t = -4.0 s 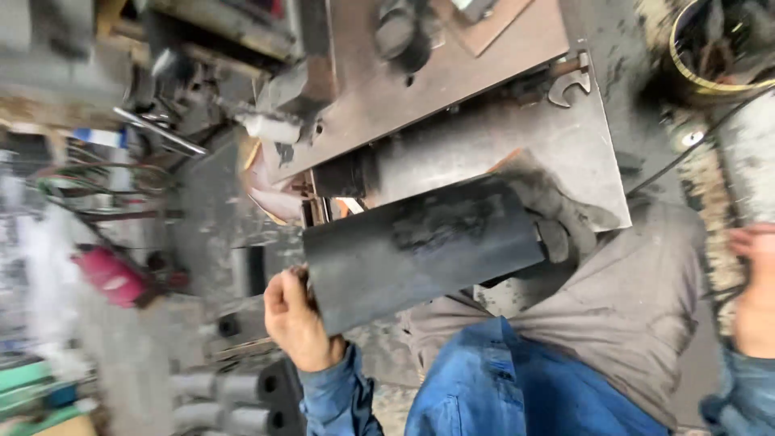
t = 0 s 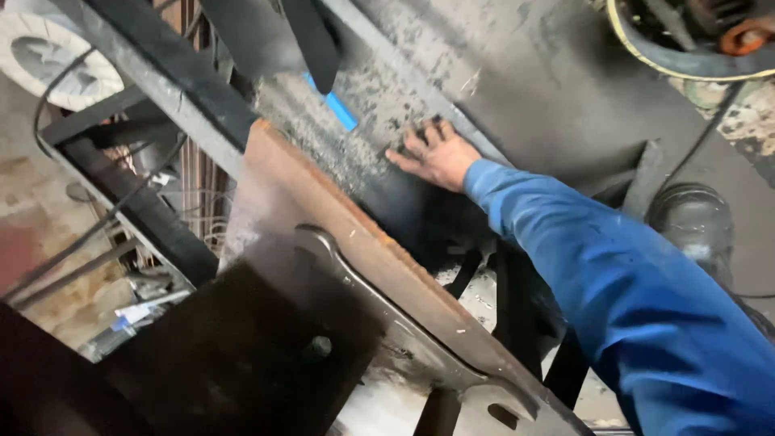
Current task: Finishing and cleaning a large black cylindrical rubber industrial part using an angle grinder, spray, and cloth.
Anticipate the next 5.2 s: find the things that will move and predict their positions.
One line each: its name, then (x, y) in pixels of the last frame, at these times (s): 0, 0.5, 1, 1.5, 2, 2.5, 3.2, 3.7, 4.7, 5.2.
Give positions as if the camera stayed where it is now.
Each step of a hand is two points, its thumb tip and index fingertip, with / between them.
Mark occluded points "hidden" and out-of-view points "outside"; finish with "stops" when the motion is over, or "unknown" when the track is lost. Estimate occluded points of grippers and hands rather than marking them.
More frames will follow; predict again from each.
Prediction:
dirty grey work glove with orange cuff: outside outside outside outside outside outside (676, 419) stops
right hand: (421, 165)/(387, 153) (457, 228)/(412, 206) outside outside outside outside outside outside outside outside

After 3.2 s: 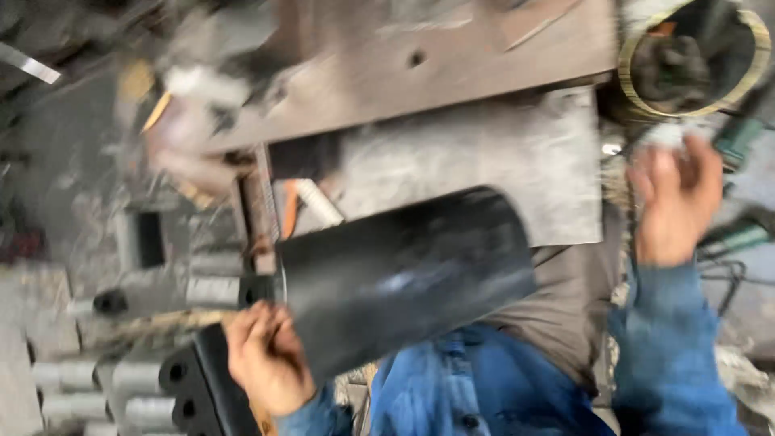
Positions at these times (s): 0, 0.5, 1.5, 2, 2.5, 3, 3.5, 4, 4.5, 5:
large black cylindrical rubber part: (406, 281) (384, 260) (436, 228) (419, 226) (429, 213) (464, 248) (507, 243) (520, 219) stops
left hand: (258, 325)/(249, 316) (262, 292)/(262, 269) (337, 279)/(335, 243) (427, 355)/(441, 336) (386, 306)/(421, 321) (370, 293)/(383, 304) (382, 236)/(393, 241) (367, 205)/(365, 193) (366, 272)/(368, 266) (395, 320)/(404, 312)
right hand: (649, 163)/(675, 144) (526, 215)/(495, 206) (453, 337)/(447, 313) (505, 289)/(507, 292) (441, 109)/(470, 101) (588, 203)/(598, 209) (669, 244)/(655, 255) (666, 238)/(667, 242) (654, 278)/(703, 272) (428, 327)/(430, 307)

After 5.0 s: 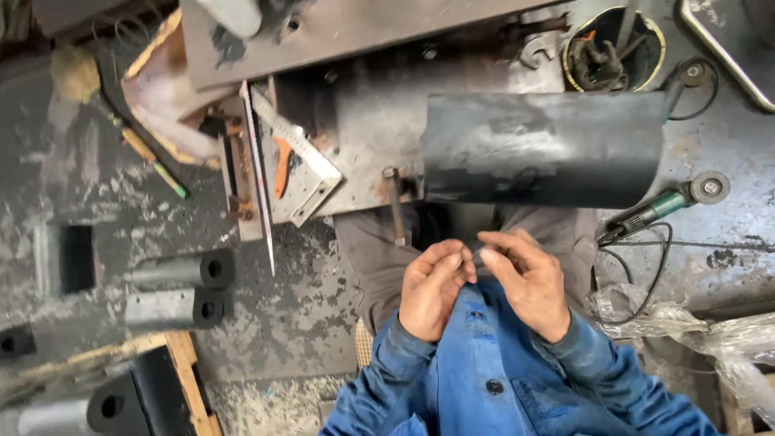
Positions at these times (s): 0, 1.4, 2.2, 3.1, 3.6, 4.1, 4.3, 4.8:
left hand: (450, 258)/(458, 249) (464, 280)/(467, 268) (429, 267)/(444, 263) (448, 277)/(455, 267) (420, 265)/(434, 263) (422, 266)/(438, 263) (429, 268)/(444, 264) (465, 279)/(472, 268)
right hand: (487, 255)/(485, 238) (472, 266)/(470, 265) (455, 265)/(448, 264) (462, 264)/(458, 266) (455, 259)/(452, 269) (447, 266)/(445, 259) (448, 265)/(448, 258) (470, 271)/(479, 266)

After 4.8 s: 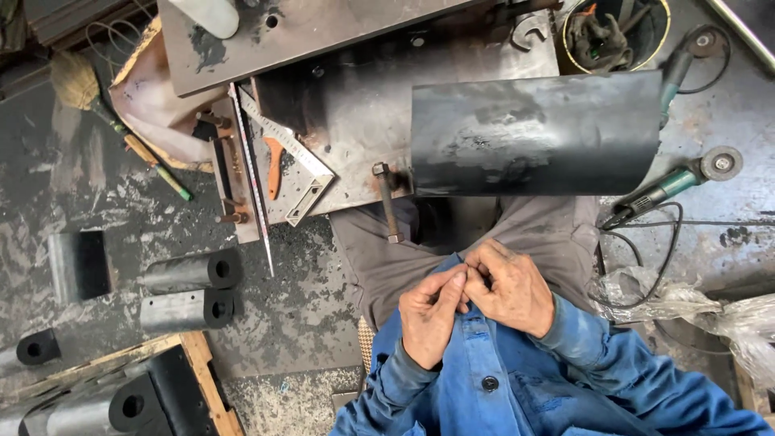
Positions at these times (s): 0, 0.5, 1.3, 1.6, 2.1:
large black cylindrical rubber part: (534, 136) (534, 136) (560, 149) (521, 133) (410, 120)
left hand: (461, 280)/(468, 268) (446, 257)/(446, 258) (445, 187)/(422, 166) (402, 148)/(389, 129) (349, 168)/(285, 171)
right hand: (466, 271)/(475, 265) (558, 241)/(553, 246) (668, 164)/(641, 149) (634, 174)/(613, 144) (519, 98)/(496, 95)

